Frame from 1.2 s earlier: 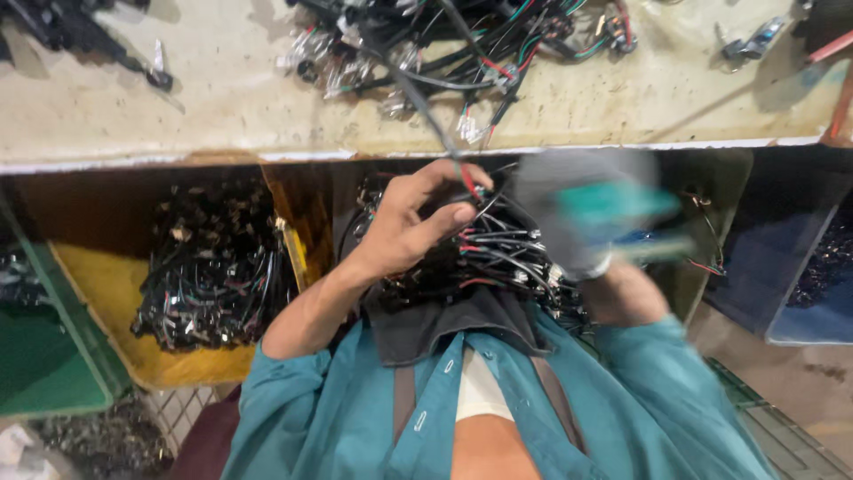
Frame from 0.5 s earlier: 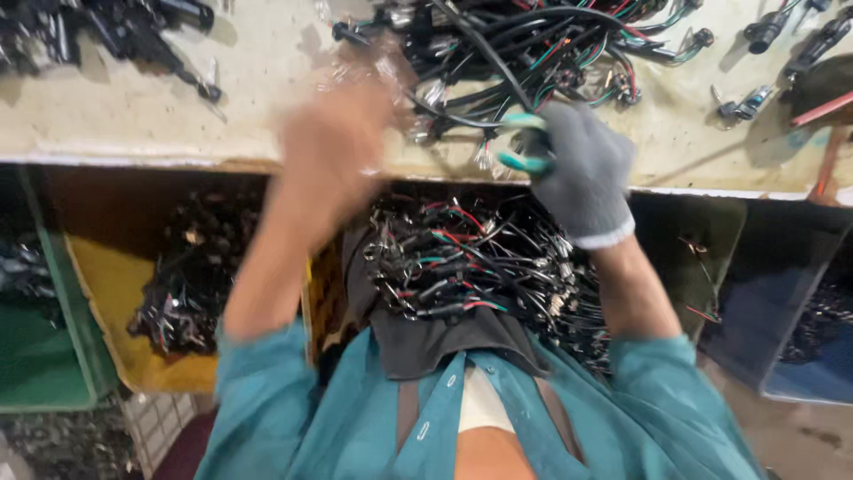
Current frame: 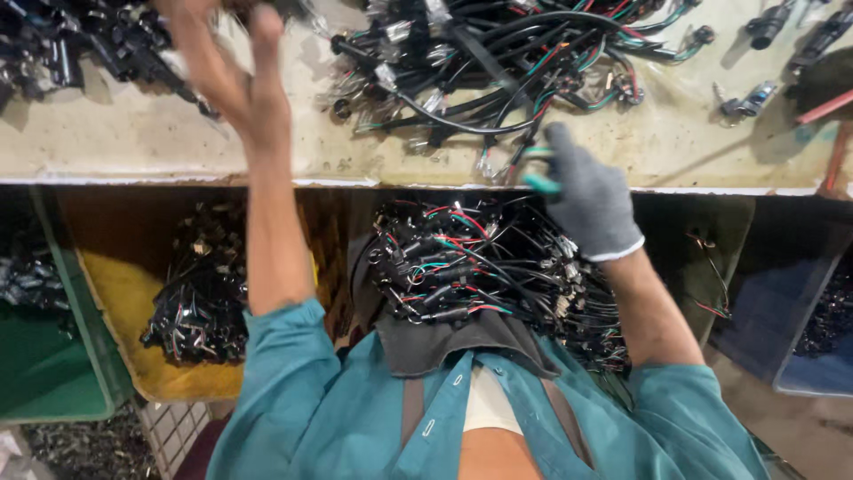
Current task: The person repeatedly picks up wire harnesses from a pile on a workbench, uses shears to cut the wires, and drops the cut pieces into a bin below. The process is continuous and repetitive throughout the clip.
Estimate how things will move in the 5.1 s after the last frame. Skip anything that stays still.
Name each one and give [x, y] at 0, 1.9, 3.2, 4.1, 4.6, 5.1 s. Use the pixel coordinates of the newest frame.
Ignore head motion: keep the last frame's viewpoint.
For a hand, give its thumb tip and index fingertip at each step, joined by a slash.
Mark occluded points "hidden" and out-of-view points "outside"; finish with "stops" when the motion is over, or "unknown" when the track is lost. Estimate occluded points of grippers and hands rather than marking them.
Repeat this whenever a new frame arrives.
teal-handled pliers: [546, 171] [542, 179] [636, 168] [595, 180] [557, 183] [590, 157]
black ignition switch barrel: hidden hidden hidden [231, 96] [437, 197] [459, 234]
right hand: [546, 170]/[554, 130] [549, 179]/[543, 153] [526, 184]/[547, 168] [590, 168]/[600, 153] [566, 176]/[568, 156] [570, 164]/[571, 153]

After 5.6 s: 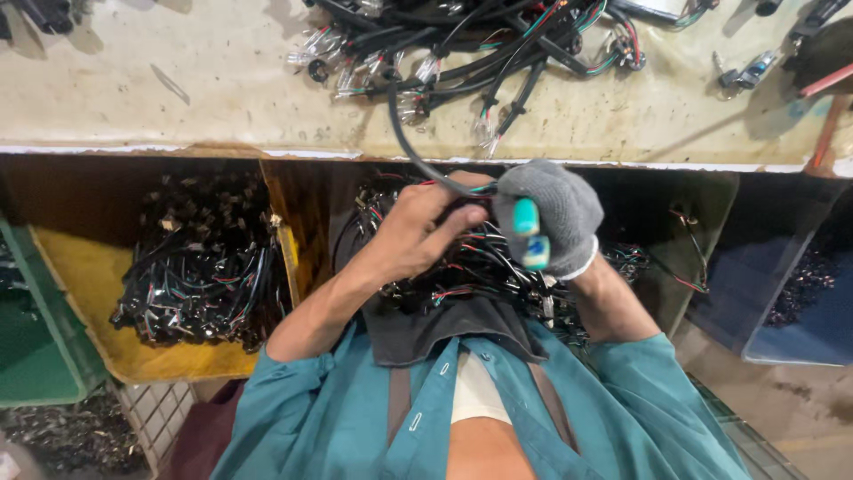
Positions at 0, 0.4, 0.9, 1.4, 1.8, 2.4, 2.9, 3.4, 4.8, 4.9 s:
teal-handled pliers: [528, 229] [551, 216] [674, 228] [707, 195] [521, 54] [471, 91] [682, 49] [564, 142] [489, 96] [504, 104]
black wire harness: [404, 144] [396, 143] [401, 155] [425, 140] [478, 216] hidden hidden hidden hidden hidden
black ignition switch barrel: [460, 204] [456, 203] [466, 218] [484, 207] [402, 231] hidden hidden hidden hidden hidden
bunch of black switch barrels: hidden hidden hidden hidden hidden outside [208, 32] stops
bunch of black wire harnesses: hidden hidden hidden hidden outside [414, 34] [460, 42] stops
black ignition switch barrel: hidden hidden hidden hidden hidden hidden [174, 17] [399, 169] [417, 223] [417, 223]
black wire harness: hidden hidden hidden hidden hidden hidden [397, 106] [397, 106] [390, 86] [392, 86]
left hand: [479, 212]/[488, 183] [485, 201]/[490, 185] [482, 228]/[490, 202] [512, 224]/[519, 187] [367, 191]/[379, 157] outside [197, 14]/outside [421, 178]/[422, 142] [431, 245]/[440, 211] [422, 236]/[433, 204]
right hand: [494, 185]/[504, 184] [494, 192]/[507, 198] [538, 216]/[558, 205] [553, 178]/[579, 138] [539, 33]/outside [473, 61]/[501, 17] [634, 37]/[652, 15] [565, 126]/[582, 118] [508, 82]/[496, 47] [526, 79]/[509, 42]

